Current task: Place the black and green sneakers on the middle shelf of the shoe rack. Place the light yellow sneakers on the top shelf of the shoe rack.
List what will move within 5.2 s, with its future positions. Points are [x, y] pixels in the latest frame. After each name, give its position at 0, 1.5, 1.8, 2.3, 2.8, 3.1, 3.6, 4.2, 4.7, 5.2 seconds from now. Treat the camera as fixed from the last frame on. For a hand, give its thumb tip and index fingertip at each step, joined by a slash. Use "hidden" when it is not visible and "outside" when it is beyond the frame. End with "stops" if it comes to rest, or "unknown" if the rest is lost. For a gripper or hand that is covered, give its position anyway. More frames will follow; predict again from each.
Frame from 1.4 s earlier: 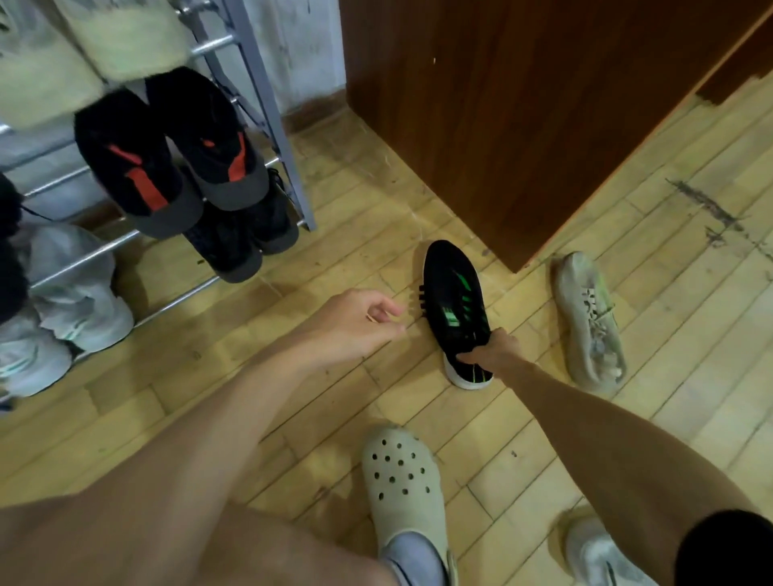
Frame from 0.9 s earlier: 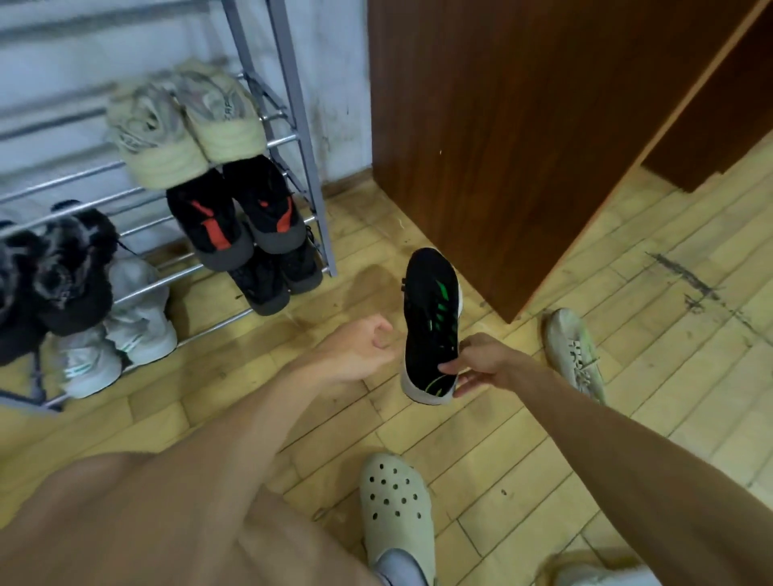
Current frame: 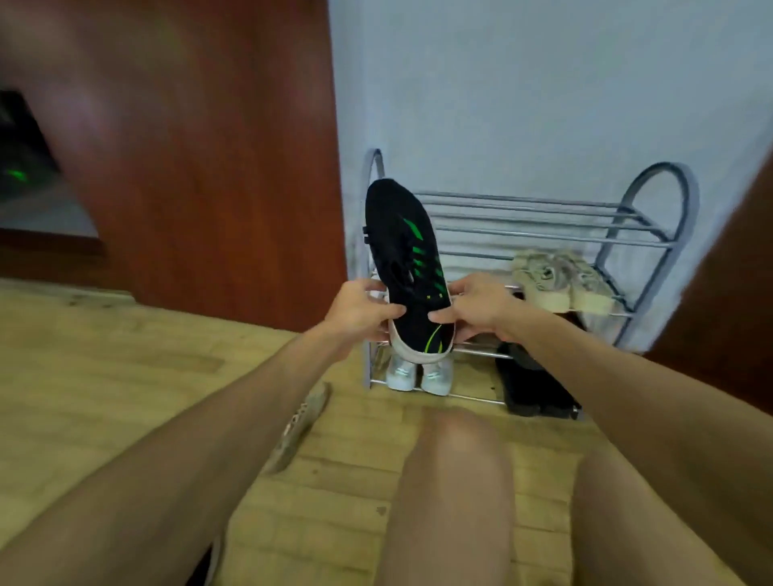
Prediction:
black and green sneaker: [408, 268] [309, 464] [351, 411] [489, 346] [471, 290] [455, 273] [447, 274] stops
black and green sneaker: [205, 564] outside [231, 490] [386, 341] [411, 267] [416, 257] [408, 267] stops
left hand: [406, 312]/[395, 295] outside [239, 535]/[236, 539] [376, 376]/[370, 376] [403, 295]/[394, 297] [406, 281]/[401, 279] [398, 280]/[395, 285] [299, 376]/[301, 377] [269, 445]/[260, 452] [292, 447]/[281, 450]
right hand: [432, 322]/[430, 310] [327, 486]/[331, 462] [370, 426]/[376, 402] [520, 379]/[529, 379] [481, 309]/[487, 311] [467, 280]/[475, 284] [459, 279]/[462, 288] [359, 383]/[355, 384] [376, 441]/[370, 443] [387, 434]/[383, 437]

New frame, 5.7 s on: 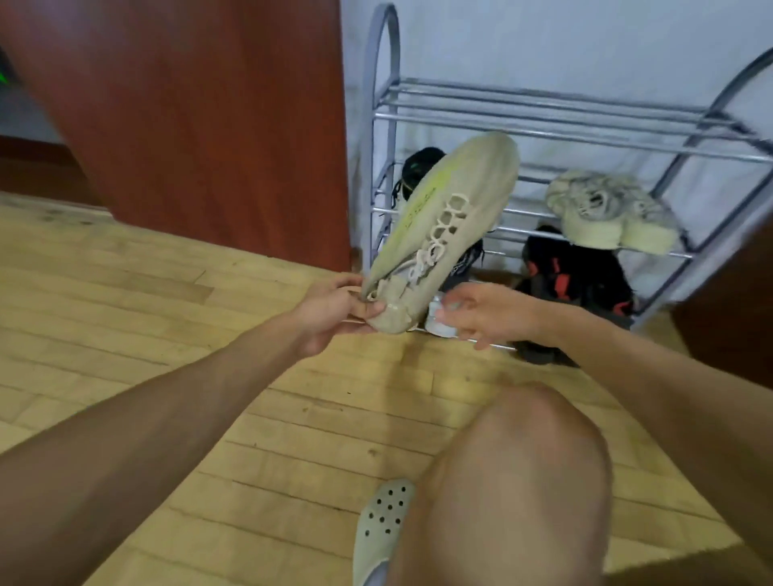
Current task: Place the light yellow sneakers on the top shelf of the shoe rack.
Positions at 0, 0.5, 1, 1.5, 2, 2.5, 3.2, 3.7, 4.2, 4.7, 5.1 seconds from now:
light yellow sneaker: [440, 230] outside outside outside outside outside outside [715, 342] [648, 91] [640, 116] [629, 118]
light yellow sneaker: hidden outside outside outside outside outside outside outside outside [726, 96] [711, 112]
left hand: [387, 310]/[381, 287] [742, 290]/[715, 246] outside outside outside outside outside [714, 416]/[688, 379] [683, 136]/[642, 137] [667, 103]/[638, 117] [655, 115]/[633, 125]
right hand: [432, 313]/[435, 309] outside outside outside outside outside outside outside outside [760, 106]/outside [766, 105]/[753, 121]

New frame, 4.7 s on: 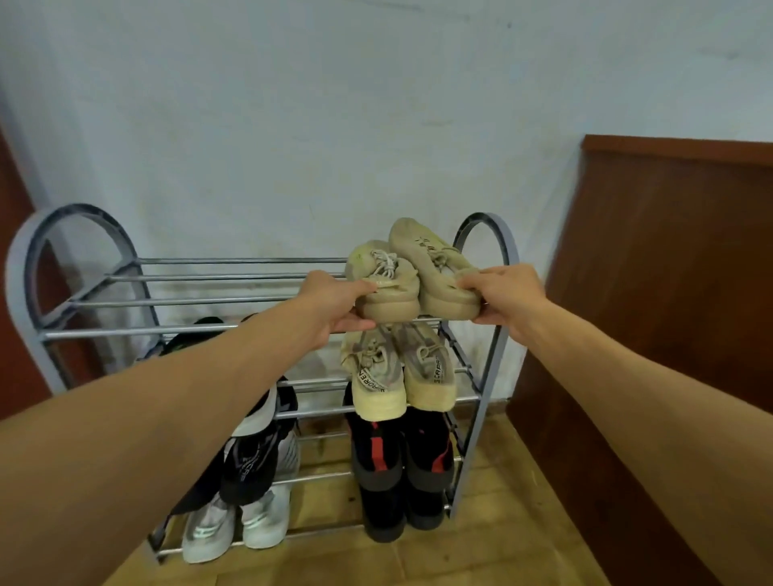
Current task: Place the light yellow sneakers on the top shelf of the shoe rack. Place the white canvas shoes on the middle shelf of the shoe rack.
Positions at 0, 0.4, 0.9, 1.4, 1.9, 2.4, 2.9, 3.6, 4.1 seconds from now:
light yellow sneaker: [384, 280] [378, 281] [372, 279] [369, 273] stops
white canvas shoe: hidden hidden hidden hidden hidden outside outside [43, 557] outside
left hand: [380, 286]/[367, 294] [377, 295]/[368, 301] [364, 283]/[355, 292] outside outside outside outside outside outside
right hand: [456, 281]/[466, 280] [462, 278]/[461, 287] [494, 292]/[489, 302] outside unknown

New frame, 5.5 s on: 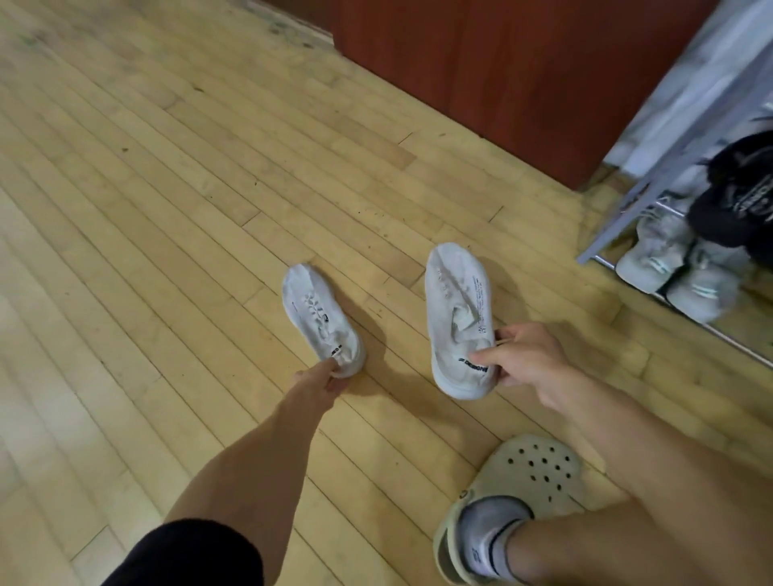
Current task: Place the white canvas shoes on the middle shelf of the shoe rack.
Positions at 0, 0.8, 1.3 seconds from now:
white canvas shoe: [460, 320] outside hidden
white canvas shoe: [322, 319] outside hidden
left hand: [339, 367]/[332, 365] [708, 89]/[705, 72] outside
right hand: [469, 360]/[475, 349] outside unknown

